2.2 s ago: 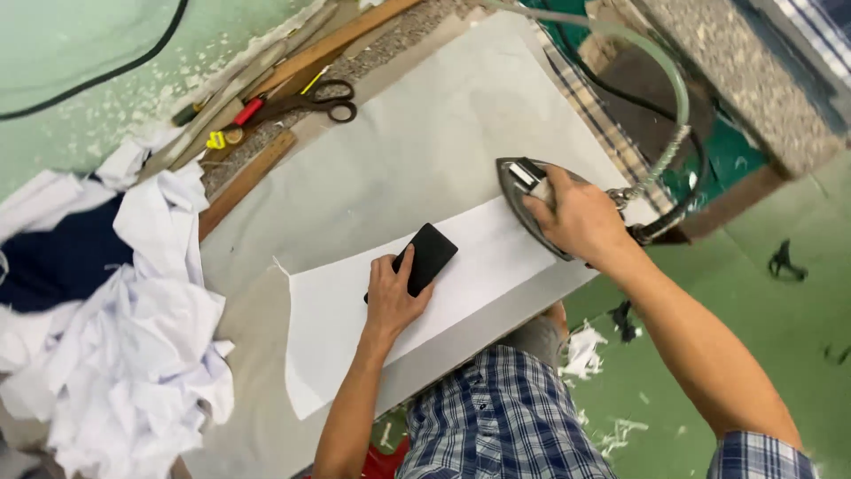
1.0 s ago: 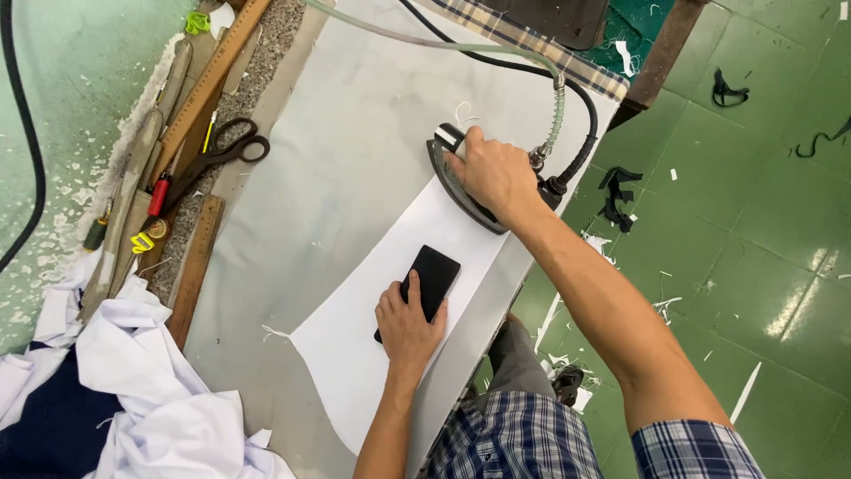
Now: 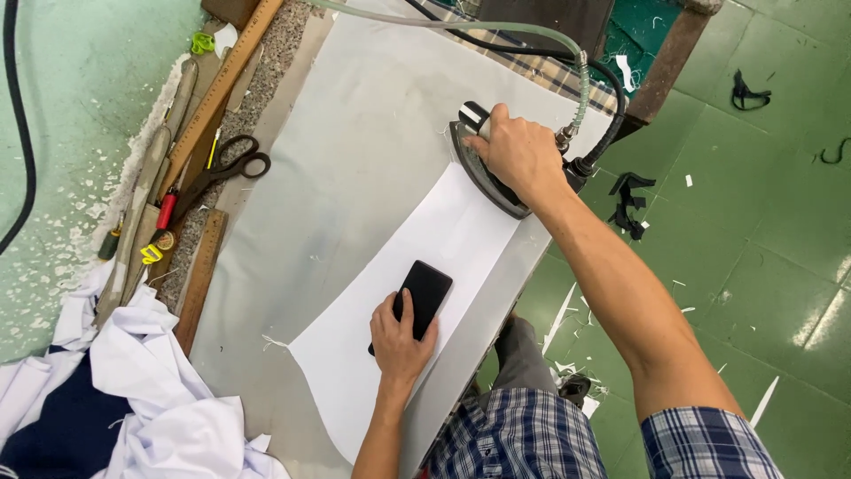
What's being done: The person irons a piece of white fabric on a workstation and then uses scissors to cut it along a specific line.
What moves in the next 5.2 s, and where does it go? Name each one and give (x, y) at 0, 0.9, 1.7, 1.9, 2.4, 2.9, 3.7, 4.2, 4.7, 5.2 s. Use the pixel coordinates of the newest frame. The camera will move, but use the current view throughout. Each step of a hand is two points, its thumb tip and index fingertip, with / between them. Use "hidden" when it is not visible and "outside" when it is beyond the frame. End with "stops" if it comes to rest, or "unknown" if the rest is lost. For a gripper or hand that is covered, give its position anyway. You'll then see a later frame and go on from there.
steam iron: (504, 161) (522, 65) (500, 88) (413, 167) (352, 279) (397, 223) (440, 160) (479, 107) (497, 64) (497, 78)
black rectangular block: (414, 307) (466, 204) (356, 330) (329, 374) (321, 377) (367, 336) (388, 300) (415, 244) (451, 178) (358, 319)
left hand: (433, 318)/(408, 289) (496, 209)/(475, 183) (373, 314)/(343, 313) (338, 354)/(310, 364) (323, 363)/(303, 366) (377, 315)/(347, 332) (416, 294)/(373, 273) (440, 255)/(403, 216) (468, 193)/(445, 150) (380, 308)/(345, 313)
right hand: (468, 146)/(502, 137) (541, 112)/(534, 55) (464, 93)/(468, 57) (398, 185)/(382, 150) (352, 316)/(337, 292) (400, 257)/(390, 238) (441, 200)/(431, 184) (470, 142)/(467, 121) (514, 81)/(492, 33) (472, 88)/(458, 57)

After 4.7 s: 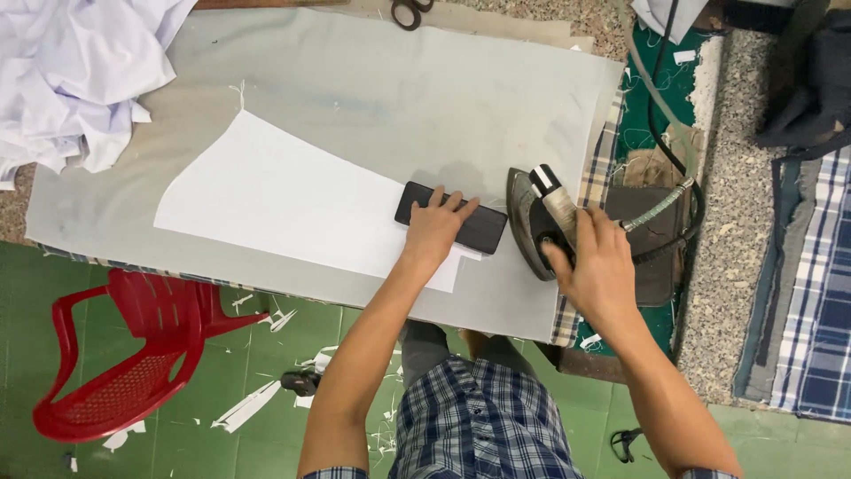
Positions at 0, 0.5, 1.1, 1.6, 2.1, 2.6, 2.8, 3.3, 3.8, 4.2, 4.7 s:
steam iron: (552, 226) (495, 225) (198, 268) (268, 299) (407, 352) (510, 382) (578, 411) (690, 302) (639, 309) (485, 198) (485, 198)
black rectangular block: (451, 217) (292, 173) (225, 225) (303, 247) (356, 260) (397, 268) (431, 275) (488, 288) (482, 294) (278, 217) (220, 182)
large dark scissors: (407, 7) (407, 7) (407, 7) (407, 7) (407, 7) (407, 7) (407, 7) (407, 7) (407, 7) (407, 7) outside
left hand: (443, 237)/(475, 203) (308, 191)/(290, 159) (224, 250)/(241, 206) (293, 275)/(321, 235) (350, 288)/(377, 248) (392, 295)/(418, 257) (425, 302)/(453, 263) (482, 316)/(512, 278) (478, 321)/(505, 283) (294, 227)/(272, 198) (241, 185)/(208, 164)
right hand: (544, 245)/(581, 212) (532, 209)/(558, 187) (289, 285)/(298, 252) (372, 294)/(397, 278) (434, 306)/(458, 293) (478, 316)/(502, 308) (520, 324)/(545, 315) (648, 219)/(681, 228) (653, 272)/(650, 246) (445, 182)/(443, 179) (410, 34)/outside

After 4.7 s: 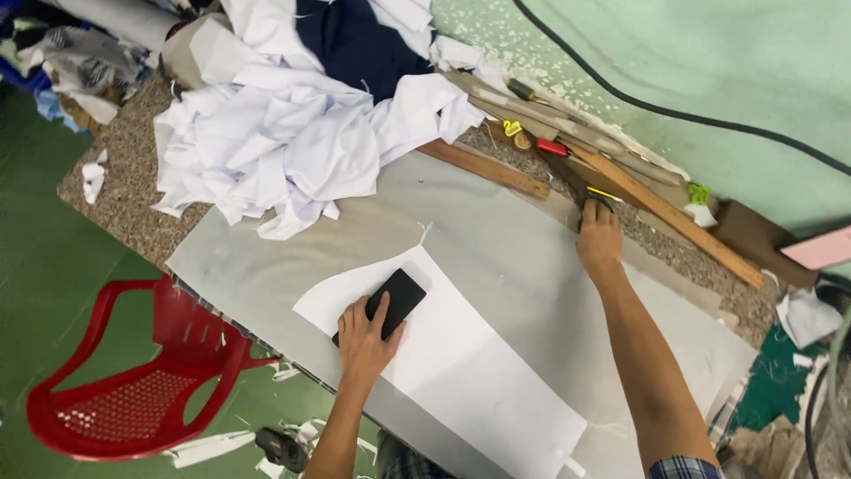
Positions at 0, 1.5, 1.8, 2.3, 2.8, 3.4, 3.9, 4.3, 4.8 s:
black rectangular block: (383, 307) (374, 276) (395, 282) (498, 246) stops
large dark scissors: (580, 189) (493, 283) (554, 299) (604, 336) (589, 394) outside outside outside outside
left hand: (403, 321)/(387, 295) (395, 278)/(366, 260) (413, 290)/(394, 265) (473, 326)/(458, 294) (322, 303)/(295, 279) (354, 316)/(344, 280) (434, 387)/(429, 345) outside/(546, 470) outside
right hand: (582, 240)/(594, 200) (499, 311)/(508, 301) (548, 335)/(551, 336) (596, 370)/(586, 380) (564, 425)/(556, 433) outside outside outside outside

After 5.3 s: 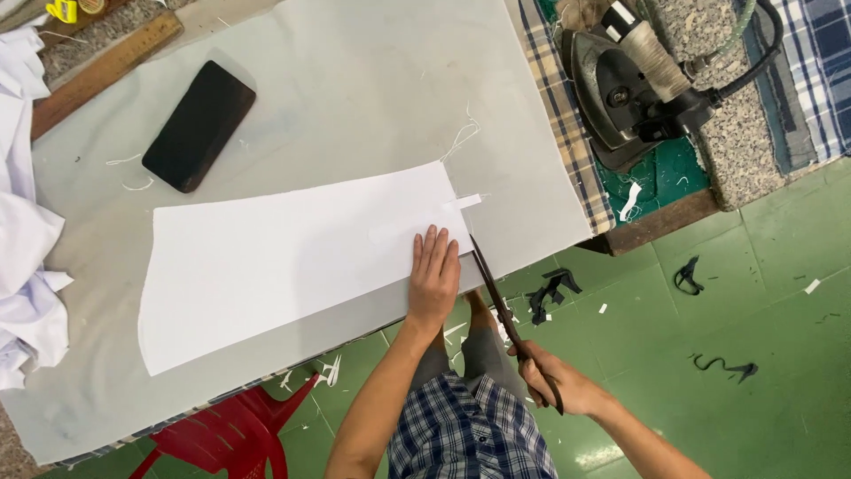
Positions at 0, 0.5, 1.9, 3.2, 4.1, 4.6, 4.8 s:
large dark scissors: (505, 317) (498, 311) (483, 272) (477, 261) (473, 240) (492, 242) (530, 258)
left hand: (455, 252)/(454, 245) (457, 256)/(460, 251) (458, 259)/(462, 252) (458, 260)/(462, 252) (459, 260)/(463, 253) (465, 259)/(460, 249) (470, 250)/(455, 227)
right hand: (523, 366)/(504, 356) (506, 357)/(496, 352) (490, 310)/(484, 321) (472, 300)/(479, 315) (471, 275)/(473, 292) (499, 277)/(485, 290) (541, 300)/(514, 300)

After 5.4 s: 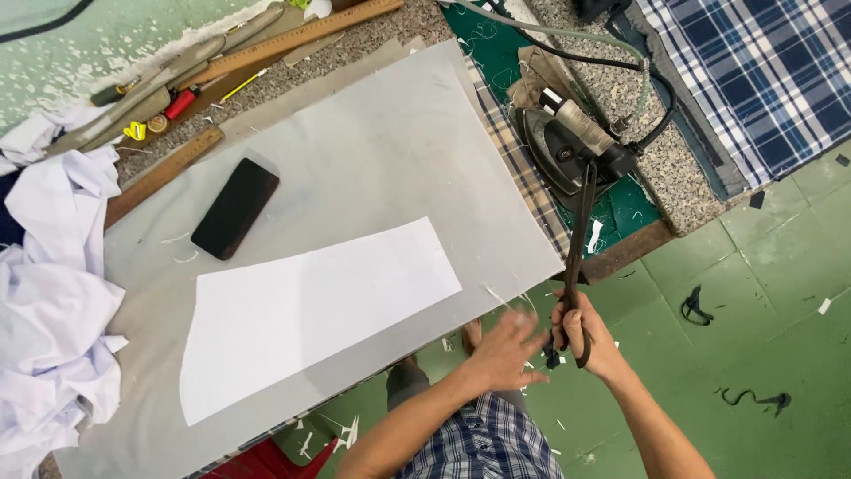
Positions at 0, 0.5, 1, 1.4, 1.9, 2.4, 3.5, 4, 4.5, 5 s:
large dark scissors: (574, 263) (461, 383) (438, 369) (442, 368) (477, 382) (567, 343) (352, 178) (351, 134) stops
left hand: (554, 382)/(547, 332) (399, 333)/(386, 292) (401, 339)/(387, 295) (400, 339)/(386, 294) (401, 337)/(387, 295) (399, 332)/(382, 297) (215, 415)/(204, 414) (230, 424)/(206, 414) (253, 420)/(244, 418) (331, 389)/(335, 381)
right hand: (574, 304)/(551, 297) (455, 418)/(447, 426) (431, 394)/(417, 404) (433, 390)/(425, 411) (499, 381)/(469, 416) (574, 374)/(545, 369) (352, 222)/(377, 190) (382, 171)/(375, 145) (444, 238)/(443, 214) (455, 286)/(447, 277)

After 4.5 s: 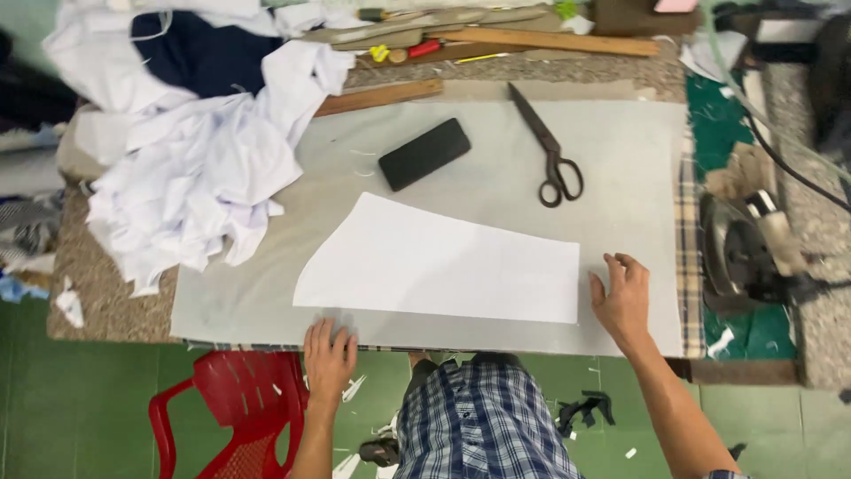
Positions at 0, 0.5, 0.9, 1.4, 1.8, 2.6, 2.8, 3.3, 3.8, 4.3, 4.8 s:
steam iron: (747, 255) (747, 255) (747, 255) (747, 255) (747, 255) (747, 255) (747, 255) (747, 255) (747, 255) (740, 255) (607, 267)
white fabric piece: (428, 266) (442, 266) (461, 289) (467, 348) (382, 412) (439, 351) (427, 374) (454, 277) stops
left hand: (351, 336)/(344, 330) (430, 348)/(433, 343) (387, 307)/(396, 304) (367, 354)/(371, 350) (353, 411)/(351, 428) (424, 335)/(430, 339) (371, 345)/(378, 332) (402, 260)/(387, 240) (428, 321)/(395, 301) (522, 311)/(497, 280) (460, 210)/(440, 185)
right hand: (593, 276)/(606, 255) (572, 321)/(568, 310) (608, 365)/(606, 358) (399, 383)/(365, 293) (403, 423)/(414, 415) (466, 377)/(457, 358) (497, 395)/(490, 393) (523, 292)/(532, 271) (614, 294)/(624, 278) (747, 232)/(773, 226) (608, 269)/(622, 249)

